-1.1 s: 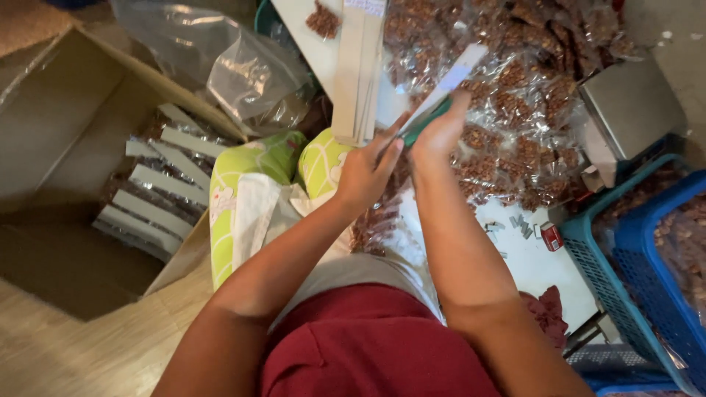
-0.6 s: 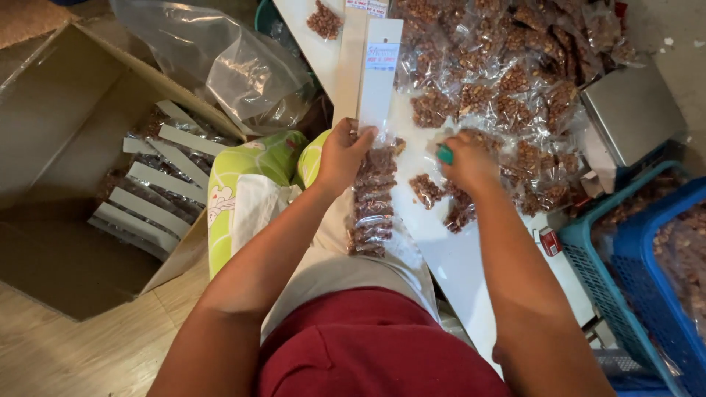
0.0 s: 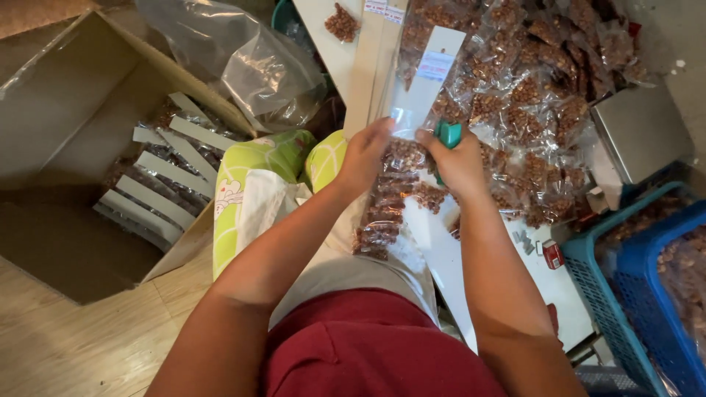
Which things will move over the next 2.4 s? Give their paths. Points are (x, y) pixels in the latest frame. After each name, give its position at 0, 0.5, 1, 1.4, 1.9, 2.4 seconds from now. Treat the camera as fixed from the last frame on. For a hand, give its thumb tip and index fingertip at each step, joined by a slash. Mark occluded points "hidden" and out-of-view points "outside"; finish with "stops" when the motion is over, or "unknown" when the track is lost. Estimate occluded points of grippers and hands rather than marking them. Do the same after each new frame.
white cardboard strip with attached snack packets: (402, 135) (417, 143) (395, 136) (402, 131) (412, 134) (421, 138)
green stapler: (447, 141) (455, 123) (472, 145) (501, 159) (478, 123) (501, 117)
small clear packet of brown snacks: (405, 153) (419, 164) (398, 153) (399, 153) hidden hidden
small clear packet of brown snacks: hidden hidden (458, 187) (442, 171) (412, 151) (427, 153)
left hand: (392, 125)/(397, 120) (413, 141)/(423, 110) (401, 128)/(395, 121) (413, 119)/(410, 104) (410, 124)/(417, 127) (423, 130)/(432, 96)
right hand: (414, 135)/(433, 141) (495, 80)/(470, 76) (454, 167)/(474, 155) (464, 172)/(470, 161) (441, 129)/(450, 121) (517, 82)/(502, 92)

